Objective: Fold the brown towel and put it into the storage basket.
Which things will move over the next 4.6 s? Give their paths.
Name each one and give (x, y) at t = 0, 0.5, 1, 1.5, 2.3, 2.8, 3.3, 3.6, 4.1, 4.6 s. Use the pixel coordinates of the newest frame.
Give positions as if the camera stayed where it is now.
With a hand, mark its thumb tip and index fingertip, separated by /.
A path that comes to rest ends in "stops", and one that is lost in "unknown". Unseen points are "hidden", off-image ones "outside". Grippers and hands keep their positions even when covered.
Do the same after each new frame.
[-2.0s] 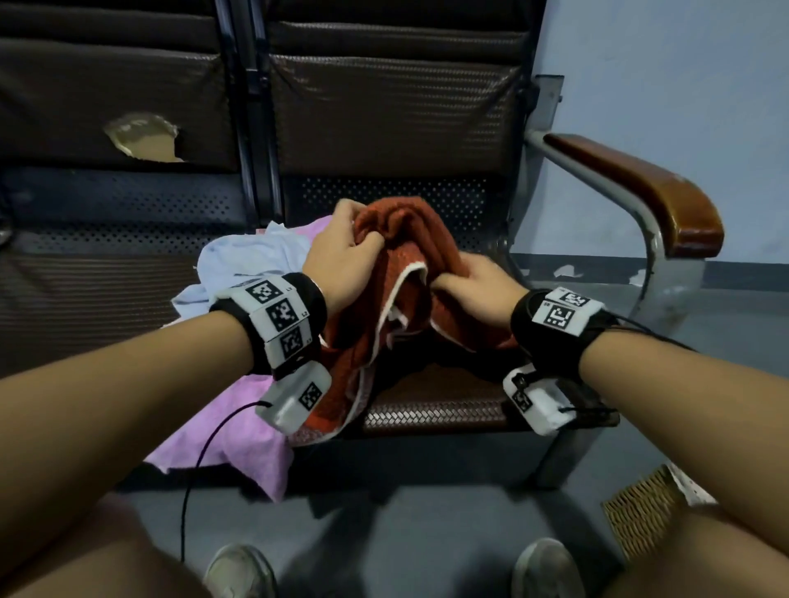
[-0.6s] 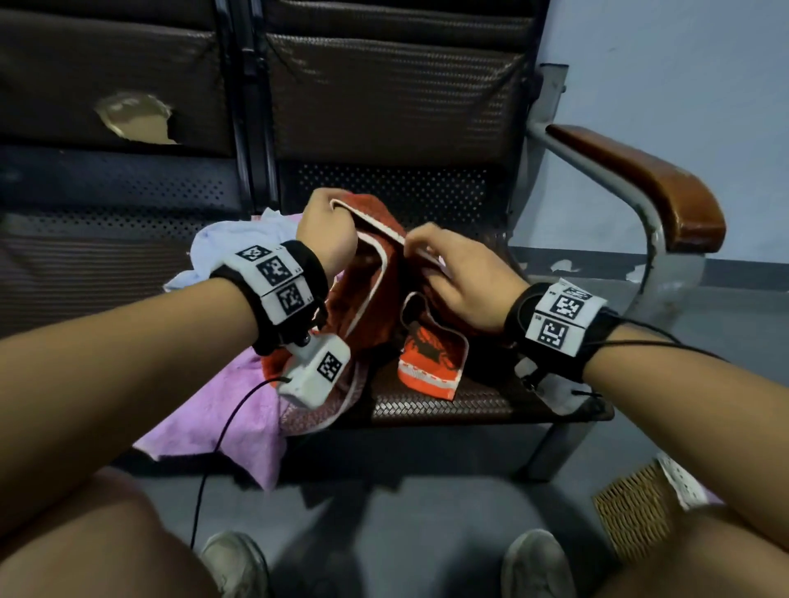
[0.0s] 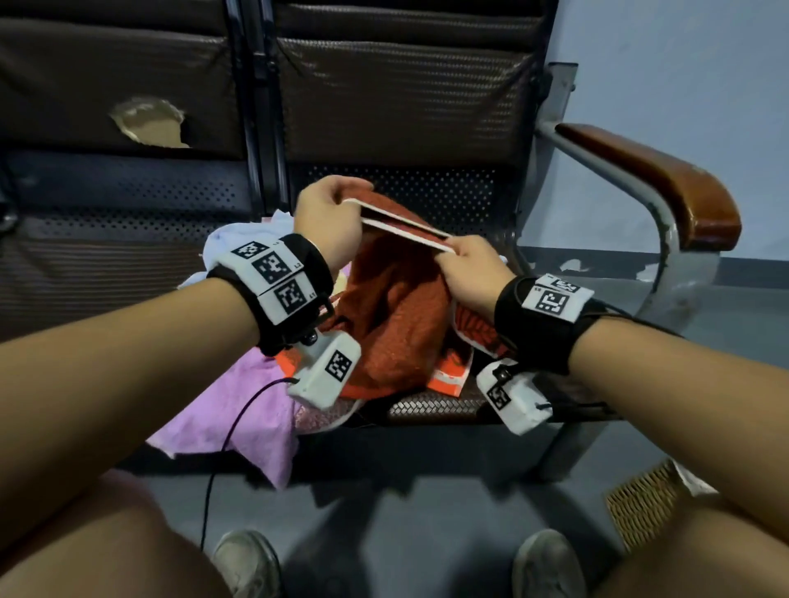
rust-brown towel with white trim: (394, 302) (400, 296) (425, 292) (405, 257) (423, 184) (443, 210) (465, 240) (462, 229) (461, 252) (444, 324)
left hand: (349, 213)/(373, 192) (299, 221)/(329, 195) (361, 246)/(348, 228) (314, 142)/(319, 140) (343, 34)/(323, 17) outside/(460, 81) (443, 126)/(465, 89) (451, 75)/(454, 78) (415, 248)/(414, 248) (403, 293)/(401, 293)
right hand: (437, 256)/(429, 273) (465, 268)/(472, 291) (498, 276)/(520, 275) (544, 212)/(525, 189) (557, 50)/(571, 76) (496, 24)/(478, 61) (501, 96)/(460, 80) (517, 107)/(535, 106) (502, 242)/(499, 245) (479, 294)/(484, 297)

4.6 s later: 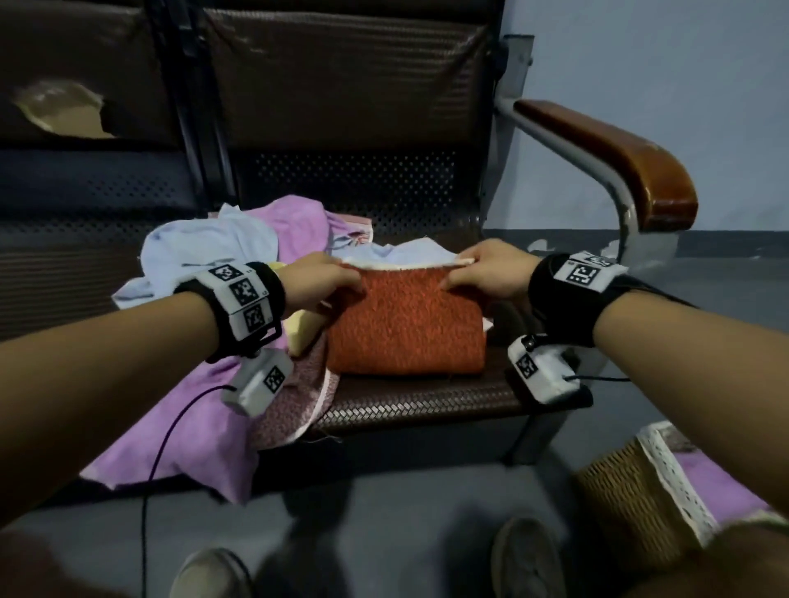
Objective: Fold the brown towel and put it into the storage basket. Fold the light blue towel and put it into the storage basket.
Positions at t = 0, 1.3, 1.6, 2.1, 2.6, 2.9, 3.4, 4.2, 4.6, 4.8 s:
rust-brown towel with white trim: (406, 321) (408, 301) (385, 305) (397, 291) outside outside (783, 567) outside hidden hidden
left hand: (360, 289)/(358, 290) (370, 281)/(355, 287) (367, 268)/(346, 259) (374, 296)/(378, 264) (782, 170)/outside outside unknown
right hand: (440, 287)/(446, 289) (453, 281)/(455, 283) (406, 308)/(401, 281) (395, 328)/(404, 278) (680, 252)/(676, 231) outside (771, 546)/(762, 549) (743, 361)/(722, 384) (462, 303)/(458, 301) (397, 321)/(398, 300)

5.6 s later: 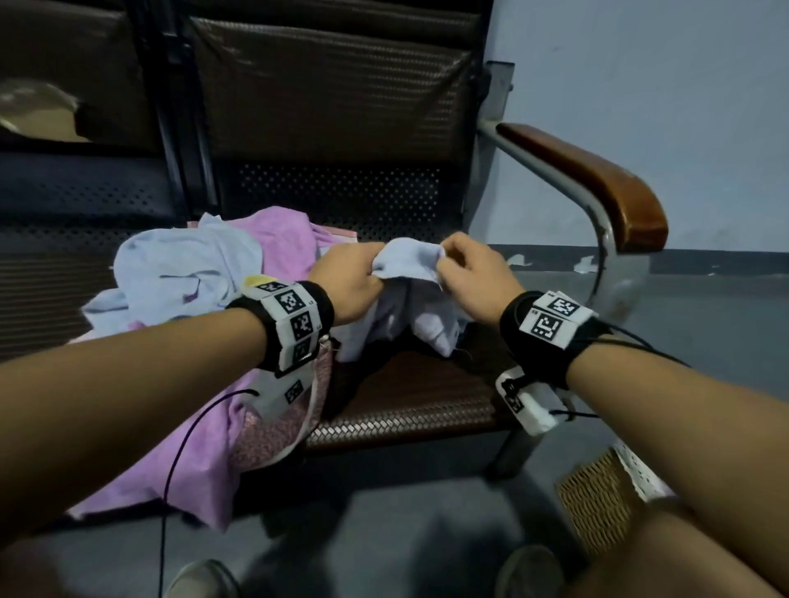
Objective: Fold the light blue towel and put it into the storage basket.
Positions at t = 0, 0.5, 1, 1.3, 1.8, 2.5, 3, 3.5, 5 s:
light blue towel: (407, 290) (406, 294) (410, 310) (403, 286) (436, 272) (413, 307) (397, 286) (414, 305) (391, 285)
left hand: (383, 272)/(383, 277) (387, 291)/(382, 289) (406, 234)/(396, 263) (378, 234)/(351, 261) (391, 325)/(388, 309) (387, 275)/(369, 262) (308, 232)/(310, 238) (390, 233)/(428, 234) (282, 234)/(299, 220)
right hand: (436, 261)/(437, 267) (487, 237)/(456, 222) (401, 284)/(400, 269) (472, 221)/(450, 232) (487, 198)/(464, 198) (428, 283)/(443, 275) (446, 254)/(428, 221) (395, 273)/(429, 293) (477, 262)/(472, 264)

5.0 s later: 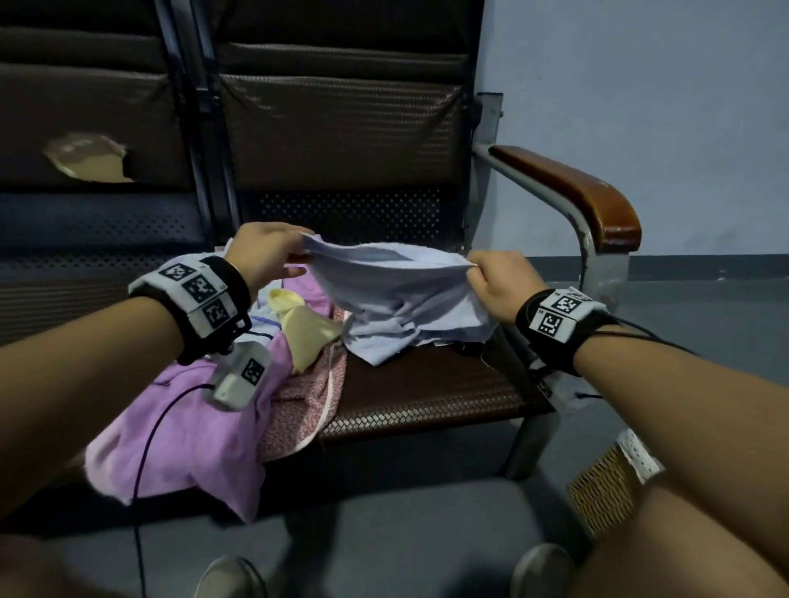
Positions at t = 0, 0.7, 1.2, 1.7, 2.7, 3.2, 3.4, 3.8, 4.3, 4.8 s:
light blue towel: (397, 293) (384, 210) (412, 200) (421, 238) (415, 264) (412, 324) (407, 316) (410, 316) (405, 322) (415, 325)
left hand: (300, 249)/(315, 237) (269, 55)/(247, 115) (392, 89)/(388, 150) (389, 184)/(411, 144) (367, 262)/(367, 267) (369, 292)/(363, 300) (363, 283)/(357, 293) (390, 344)/(386, 329) (367, 313)/(361, 321) (395, 342)/(388, 313)
right hand: (471, 267)/(468, 269) (467, 132)/(498, 168) (442, 118)/(427, 132) (440, 172)/(399, 153) (456, 262)/(469, 281) (444, 299)/(450, 305) (445, 292)/(450, 296) (430, 320)/(430, 303) (449, 312)/(455, 323) (433, 298)/(444, 311)

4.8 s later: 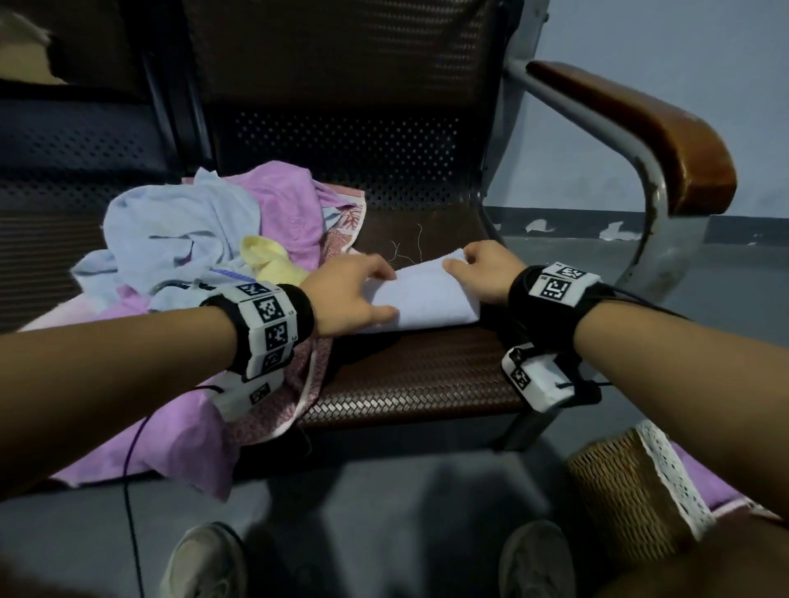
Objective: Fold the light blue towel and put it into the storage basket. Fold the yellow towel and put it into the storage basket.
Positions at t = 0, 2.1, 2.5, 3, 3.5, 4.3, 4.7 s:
light blue towel: (422, 296) outside outside hidden hidden hidden hidden
yellow towel: (271, 260) (271, 260) (271, 260) (271, 260) (271, 282) (458, 172) (499, 199)
left hand: (395, 312)/(389, 274) outside outside (339, 279)/(339, 271) (226, 291)/(231, 283) (371, 221)/(365, 184) (432, 254)/(419, 248)
right hand: (444, 258)/(456, 274) outside (775, 398)/(771, 407) (363, 271)/(356, 278) (290, 294)/(298, 286) (508, 115)/(508, 112) (539, 168)/(546, 151)

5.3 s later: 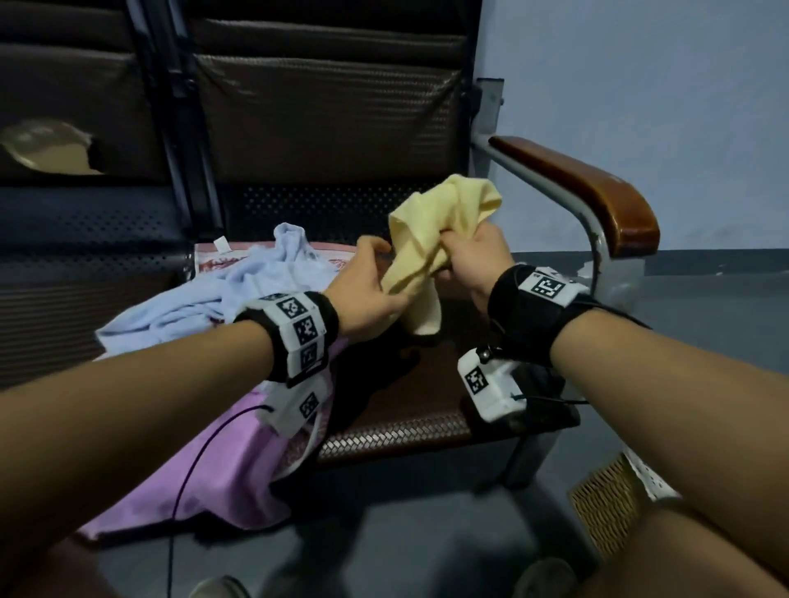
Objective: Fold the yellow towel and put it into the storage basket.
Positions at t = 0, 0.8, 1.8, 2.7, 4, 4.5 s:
yellow towel: (434, 240) (384, 307) (389, 314) (368, 312) (397, 262) (385, 256)
left hand: (416, 291)/(394, 252) (385, 233)/(375, 259) (357, 229)/(354, 246) (278, 194)/(297, 203) (262, 80)/(262, 87) (217, 89)/(235, 101)
right hand: (440, 236)/(434, 230) (414, 267)/(403, 274) (411, 282)/(424, 276) (393, 286)/(358, 294) (434, 262)/(476, 265) (459, 257)/(479, 259)

